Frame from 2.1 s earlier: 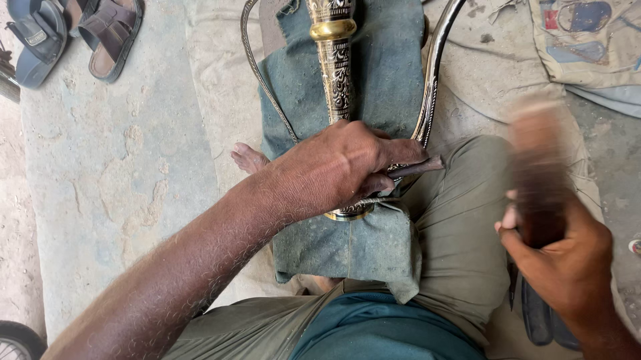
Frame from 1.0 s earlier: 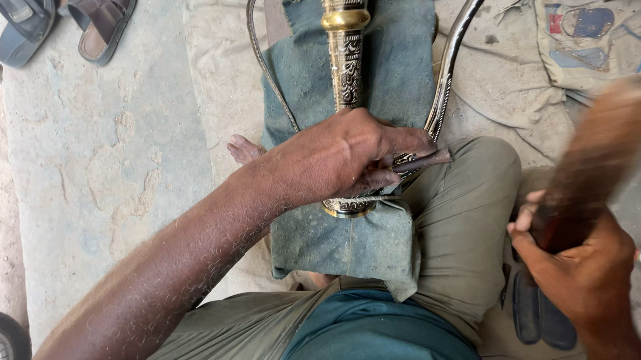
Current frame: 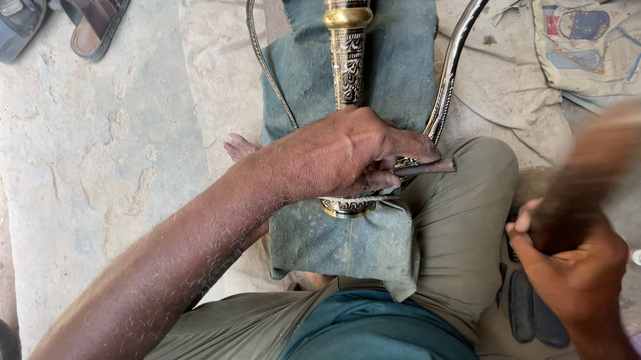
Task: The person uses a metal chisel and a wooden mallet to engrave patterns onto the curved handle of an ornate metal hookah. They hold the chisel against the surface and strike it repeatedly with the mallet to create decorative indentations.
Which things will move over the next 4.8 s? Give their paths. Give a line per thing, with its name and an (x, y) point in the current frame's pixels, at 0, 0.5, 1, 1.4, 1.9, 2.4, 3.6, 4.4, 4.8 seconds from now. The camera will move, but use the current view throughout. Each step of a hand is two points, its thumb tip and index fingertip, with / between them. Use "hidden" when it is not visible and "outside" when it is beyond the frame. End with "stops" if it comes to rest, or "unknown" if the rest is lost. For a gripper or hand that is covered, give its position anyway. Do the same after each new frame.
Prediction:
wooden mallet stick: (583, 185) (588, 243) (592, 236) (495, 226) (600, 196) (560, 185) (579, 99) (584, 115) (590, 114)
metal chisel: (416, 169) (412, 165) (421, 178) (419, 179) (402, 159) (383, 134) (388, 119) (397, 126) (400, 128)
left hand: (397, 184)/(439, 151) (400, 185)/(432, 147) (423, 181)/(458, 165) (421, 162)/(446, 165) (393, 179)/(402, 149) (394, 162)/(425, 113) (386, 142)/(400, 88) (393, 155)/(411, 98) (391, 156)/(417, 110)
right hand: (513, 229)/(530, 214) (508, 242)/(531, 232) (510, 235)/(524, 240) (452, 265)/(468, 254) (527, 234)/(571, 181) (521, 242)/(543, 221) (573, 193)/(579, 158) (578, 205)/(585, 166) (566, 202)/(579, 170)

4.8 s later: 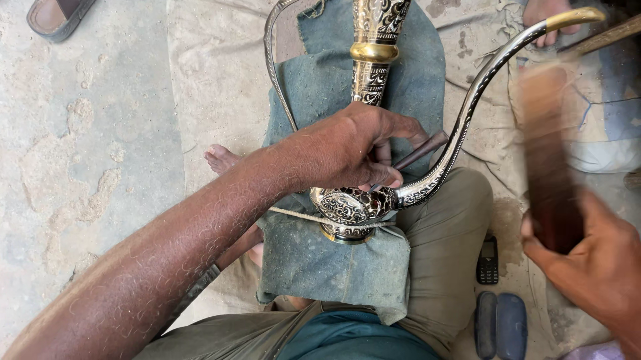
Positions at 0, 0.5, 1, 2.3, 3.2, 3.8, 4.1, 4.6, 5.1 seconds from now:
wooden mallet stick: (549, 160) (521, 186) (580, 183) (588, 193) (574, 191) (570, 189) (544, 211) (564, 203) (616, 221)
metal chisel: (411, 158) (411, 163) (414, 166) (413, 163) (411, 164) (406, 168) (413, 169) (408, 172) (409, 174)
left hand: (401, 184)/(426, 142) (399, 186)/(434, 142) (398, 188)/(442, 150) (398, 185)/(431, 149) (397, 188)/(433, 151) (395, 190)/(431, 156) (398, 189)/(435, 157) (393, 194)/(435, 159) (393, 196)/(436, 163)
right hand: (527, 232)/(538, 205) (518, 251)/(522, 220) (515, 245)/(531, 220) (519, 245)/(539, 213) (529, 255)/(542, 230) (533, 252)/(557, 225) (525, 265)/(537, 236) (532, 264)/(552, 233) (530, 248)/(555, 231)

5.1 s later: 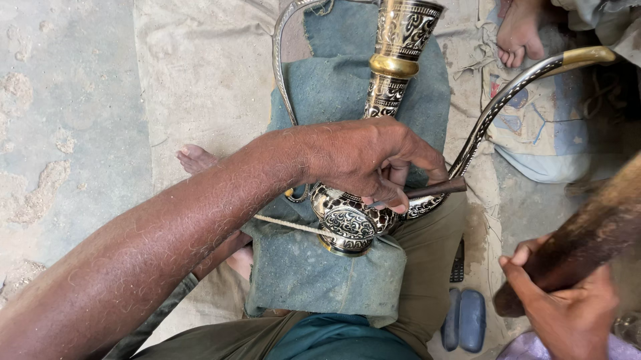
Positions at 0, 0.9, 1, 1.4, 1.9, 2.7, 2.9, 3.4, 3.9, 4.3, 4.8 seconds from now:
wooden mallet stick: (586, 238) (550, 235) (557, 234) (572, 212) (571, 214) (550, 150) (580, 164) (561, 210) (549, 210) (501, 96) (507, 83)
metal chisel: (423, 192) (424, 197) (424, 191) (423, 177) (420, 176) (409, 165) (405, 163) (404, 161) (364, 152) (380, 149) (368, 147)
left hand: (408, 214)/(448, 183) (406, 217)/(445, 192) (409, 211)/(448, 184) (408, 200)/(437, 170) (409, 201)/(426, 171) (408, 189)/(405, 160) (402, 191)/(405, 156) (397, 191)/(403, 159) (382, 175)/(356, 154) (388, 174)/(367, 154) (385, 171)/(363, 137)
right hand: (512, 258)/(534, 244) (501, 274)/(518, 257) (501, 274)/(520, 256) (513, 248)/(535, 225) (508, 250)/(525, 237) (527, 218)/(534, 210) (529, 208)/(551, 193) (533, 190)/(548, 178) (511, 152)/(524, 134) (529, 144)/(547, 97) (560, 126)/(550, 76)

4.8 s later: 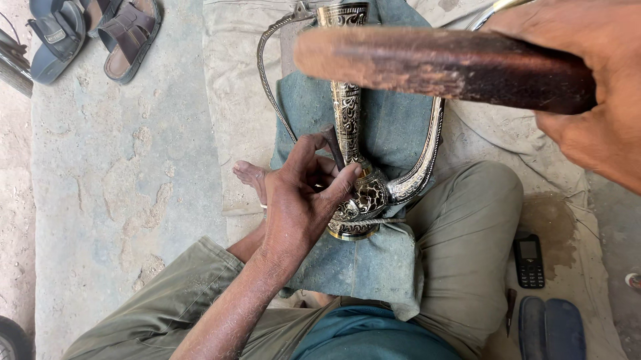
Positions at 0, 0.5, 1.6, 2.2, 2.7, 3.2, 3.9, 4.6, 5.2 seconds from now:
wooden mallet stick: (446, 66) (447, 105) (474, 115) (516, 67) (495, 135) (493, 102) (461, 80) (495, 59) (471, 88)
metal chisel: (337, 152) (342, 153) (350, 153) (354, 153) (357, 155) (358, 155) (352, 153) (319, 150) (294, 171)
ornate metal hookah vessel: (347, 120) (347, 120) (347, 120) (347, 120) (347, 120) (347, 120) (347, 120) (347, 120) (342, 137)
left hand: (355, 171)/(333, 144) (358, 170)/(341, 137) (361, 174)/(349, 142) (363, 175)/(356, 134) (364, 176)/(358, 136) (363, 177)/(360, 134) (360, 173)/(359, 138) (331, 166)/(322, 150) (304, 188)/(299, 171)
right hand: (533, 94)/(484, 47) (511, 115)/(465, 77) (534, 138)/(488, 97) (536, 142)/(511, 105) (536, 158)/(539, 126) (531, 150)/(537, 113) (501, 121)/(481, 71) (535, 131)/(527, 61) (417, 176)/(441, 140)

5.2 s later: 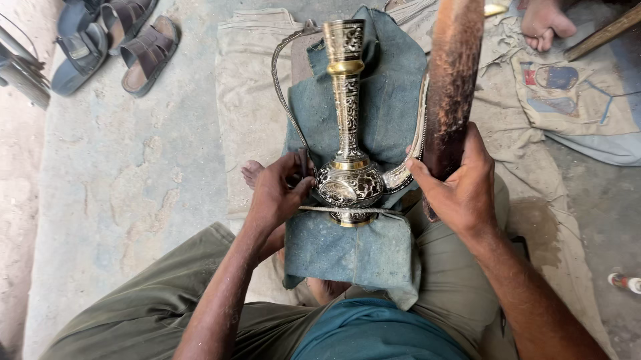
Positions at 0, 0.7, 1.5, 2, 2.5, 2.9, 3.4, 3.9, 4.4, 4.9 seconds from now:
wooden mallet stick: (453, 85) (462, 109) (511, 142) (531, 155) (501, 123) (542, 109) (505, 169) (500, 142) (584, 212) (527, 217)
metal chisel: (304, 165) (312, 156) (375, 145) (392, 146) (394, 142) (388, 139) (386, 142) (385, 142) (391, 158) (408, 189)
ornate metal hookah vessel: (348, 130) (358, 127) (357, 120) stops
left hand: (312, 180)/(309, 165) (316, 169)/(311, 158) (376, 167)/(379, 141) (386, 166)/(400, 131) (389, 166)/(396, 129) (388, 161)/(383, 133) (385, 165)/(381, 139) (384, 164)/(384, 136) (397, 175)/(410, 149) (402, 197)/(422, 172)
right hand: (411, 161)/(430, 129) (419, 180)/(444, 156) (480, 224)/(497, 190) (522, 252)/(525, 206) (503, 209)/(489, 129) (536, 149)/(568, 71) (514, 198)/(511, 130) (514, 184)/(510, 115) (522, 235)/(541, 185) (477, 275)/(495, 260)

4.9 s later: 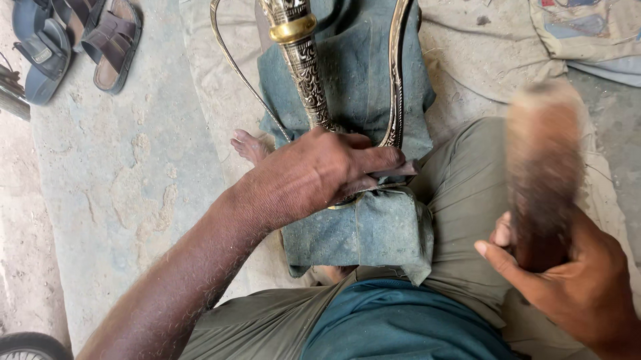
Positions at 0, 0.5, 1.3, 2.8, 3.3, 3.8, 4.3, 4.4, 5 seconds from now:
wooden mallet stick: (544, 180) (485, 200) (552, 173) (489, 189) (541, 183) (571, 169) (508, 199) (493, 202) (595, 185)
metal chisel: (389, 173) (392, 167) (386, 160) (384, 165) (387, 169) (382, 162) (383, 161) (384, 161) (390, 166)
left hand: (382, 185)/(404, 150) (379, 184)/(400, 154) (379, 177)/(405, 140) (372, 182)/(399, 149) (376, 183)/(403, 149) (378, 178)/(390, 149) (372, 179)/(390, 145) (374, 178)/(387, 144) (379, 180)/(391, 155)
right hand: (487, 253)/(507, 235) (487, 255)/(516, 232) (499, 232)/(523, 216) (503, 236)/(530, 223) (509, 232)/(526, 222) (520, 240)/(536, 214) (505, 258)/(528, 223) (507, 258)/(534, 227) (504, 258)/(539, 241)

